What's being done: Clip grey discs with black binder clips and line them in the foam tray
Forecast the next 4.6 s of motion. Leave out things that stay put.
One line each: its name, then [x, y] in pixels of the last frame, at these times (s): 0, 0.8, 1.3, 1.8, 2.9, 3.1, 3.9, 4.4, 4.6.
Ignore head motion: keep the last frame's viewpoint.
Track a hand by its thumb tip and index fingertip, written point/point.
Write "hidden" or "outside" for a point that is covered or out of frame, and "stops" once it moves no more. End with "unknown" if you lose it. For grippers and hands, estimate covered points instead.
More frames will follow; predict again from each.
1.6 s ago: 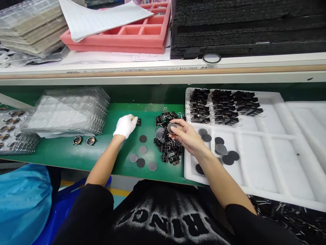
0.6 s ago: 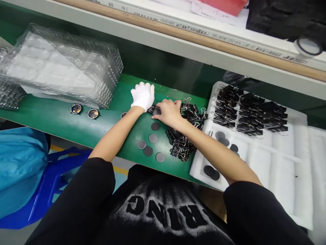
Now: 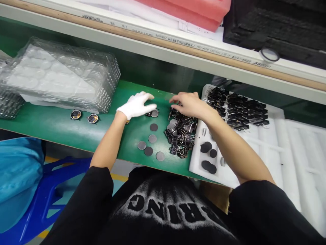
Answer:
grey disc on a watch case: [154, 113] [144, 104] [147, 103] [154, 101] [156, 102] [157, 102] [187, 111] [213, 121] [216, 123]
black binder clip: [149, 114] [140, 104] [145, 102] [150, 100] [153, 101] [153, 100] [181, 110] [207, 119] [210, 121]
black binder clip: hidden [158, 103] [159, 106] [161, 107] [163, 106] [163, 106] [192, 112] [218, 123] [220, 125]
left hand: [154, 105]/[153, 98] [145, 109]/[140, 104] [148, 107]/[146, 101] [152, 106]/[153, 99] [154, 106]/[158, 100] [153, 106]/[157, 100] [184, 91]/[166, 108] [212, 100]/[192, 116] [217, 102]/[197, 118]
right hand: [170, 108]/[167, 105] [163, 103]/[155, 102] [159, 82]/[161, 84] [165, 86]/[168, 86] [164, 90]/[162, 90] [169, 85]/[169, 86] [192, 112]/[188, 109] [217, 123]/[210, 118] [220, 125]/[212, 120]

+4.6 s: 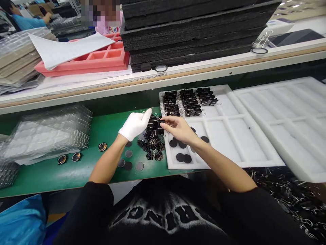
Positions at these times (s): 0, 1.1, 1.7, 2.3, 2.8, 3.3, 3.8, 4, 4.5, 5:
grey disc on a watch case: [155, 125] [219, 103] [214, 109] [214, 109] [214, 109] [214, 109] [214, 109] hidden hidden hidden
black binder clip: [151, 125] [216, 103] [211, 110] [211, 110] [211, 110] [211, 110] [211, 110] hidden hidden hidden
black binder clip: [160, 125] [223, 102] [217, 108] [217, 108] [217, 108] [217, 108] [217, 108] hidden hidden hidden
round black and copper watch case: [102, 147] [102, 147] [102, 147] [102, 147] [122, 136] [122, 133] [121, 133] [122, 134] [122, 134] [120, 132]
dark grey disc: [128, 144] [128, 144] [128, 144] [128, 144] [128, 144] [127, 138] [126, 136] [125, 135] [125, 132] [123, 131]
left hand: [151, 110]/[142, 126] [124, 129]/[129, 129] [103, 139]/[107, 136] [104, 153]/[98, 146] [126, 139]/[123, 132] [125, 136]/[123, 124] [128, 137]/[126, 126] [128, 136]/[129, 131] [128, 136]/[124, 129] [125, 136]/[124, 127]
right hand: [158, 124]/[158, 122] [220, 103]/[219, 99] [217, 106]/[219, 99] [217, 105]/[218, 100] [153, 131]/[150, 130] [127, 139]/[127, 140] [124, 130]/[128, 126] [136, 125]/[136, 123] [137, 123]/[135, 123] [123, 119]/[125, 119]

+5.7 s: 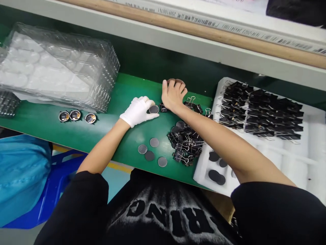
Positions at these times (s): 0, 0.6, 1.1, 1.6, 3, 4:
round black and copper watch case: [154, 110] [159, 107] [154, 108] [153, 100] [160, 107] [186, 115]
dark grey disc: [154, 109] [159, 106] [154, 107] [153, 100] [160, 106] [189, 115]
black binder clip: [164, 108] [164, 107] [157, 102] [147, 101] [155, 107] [181, 113]
black binder clip: hidden hidden hidden [164, 106] [166, 106] [200, 117]
left hand: [156, 114]/[152, 106] [162, 112]/[157, 104] [154, 113]/[158, 97] [153, 106]/[149, 96] [159, 113]/[156, 103] [151, 92]/[157, 105]
right hand: [164, 81]/[167, 82] [163, 81]/[166, 80] [170, 134]/[179, 132] [165, 101]/[169, 104] [170, 81]/[169, 82] [195, 117]/[191, 111]

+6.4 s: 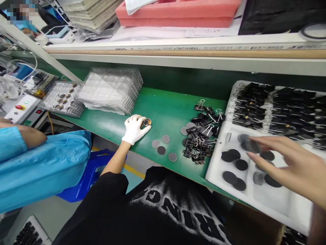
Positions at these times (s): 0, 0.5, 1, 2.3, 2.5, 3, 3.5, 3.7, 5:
round black and copper watch case: [147, 122] [177, 111] [176, 111] [172, 109] [171, 109] [173, 109] hidden hidden [170, 109]
grey disc: hidden [188, 104] [179, 109] [174, 108] [172, 109] [175, 108] hidden hidden [172, 109]
black binder clip: hidden hidden hidden [180, 107] [182, 108] [184, 111] [183, 110] [180, 108] [167, 110]
left hand: [148, 126]/[145, 119] [178, 114]/[170, 109] [180, 115]/[172, 110] [174, 114]/[174, 103] [174, 113]/[171, 104] [177, 113]/[171, 108] [181, 113]/[177, 106] [181, 112]/[177, 106] [171, 114]/[168, 108]
right hand: [245, 150]/[239, 139] [185, 103]/[184, 105] [183, 112]/[174, 115] [186, 106]/[181, 110] [186, 107]/[178, 106] [182, 90]/[186, 87] [183, 90]/[185, 88] [181, 88]/[182, 87] [189, 106]/[182, 110]

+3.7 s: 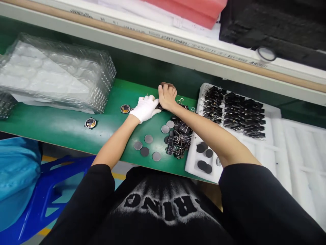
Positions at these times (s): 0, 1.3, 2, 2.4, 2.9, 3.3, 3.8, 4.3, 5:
round black and copper watch case: hidden [151, 109] [155, 108] [158, 108] [164, 115] [178, 122] [288, 112] [271, 107] [273, 108]
grey disc: hidden [151, 108] [155, 107] [158, 107] [164, 115] [178, 121] [288, 111] [272, 106] [273, 107]
black binder clip: [159, 106] [146, 109] [151, 108] [154, 107] [158, 115] [172, 120] [279, 109] [265, 105] [267, 106]
black binder clip: hidden [161, 108] [161, 109] [162, 108] [169, 115] [184, 122] [293, 112] [276, 108] [278, 109]
left hand: [160, 111]/[156, 104] [151, 113]/[147, 106] [154, 112]/[150, 105] [156, 113]/[153, 105] [156, 107]/[154, 108] [175, 105]/[169, 121] [157, 105]/[156, 111] stops
right hand: [161, 86]/[160, 85] [169, 105]/[162, 109] [164, 88]/[166, 85] [165, 88]/[165, 85] [166, 118]/[163, 112] [182, 123]/[179, 118] [283, 116]/[280, 107] [275, 110]/[271, 103] [275, 110]/[271, 105]

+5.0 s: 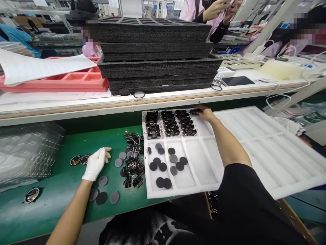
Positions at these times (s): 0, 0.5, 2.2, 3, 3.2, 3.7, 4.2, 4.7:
round black and copper watch case: [85, 160] hidden [111, 154] [109, 152] [106, 152] [108, 152] [111, 150] [104, 153]
black binder clip: hidden hidden hidden [117, 145] [115, 148] [119, 148] [122, 146] [105, 149]
left hand: [104, 148]/[111, 151] [94, 168]/[100, 159] [117, 156]/[114, 151] [114, 154]/[108, 150] [112, 155]/[103, 147] [113, 154]/[107, 150] [117, 152]/[112, 148] [112, 153]/[102, 147]
right hand: [197, 113]/[194, 110] [190, 123]/[185, 119] [122, 152]/[115, 158] [117, 142]/[120, 145] [112, 145]/[121, 146] [106, 132]/[111, 128] [110, 132]/[114, 128] [129, 135]/[128, 133]

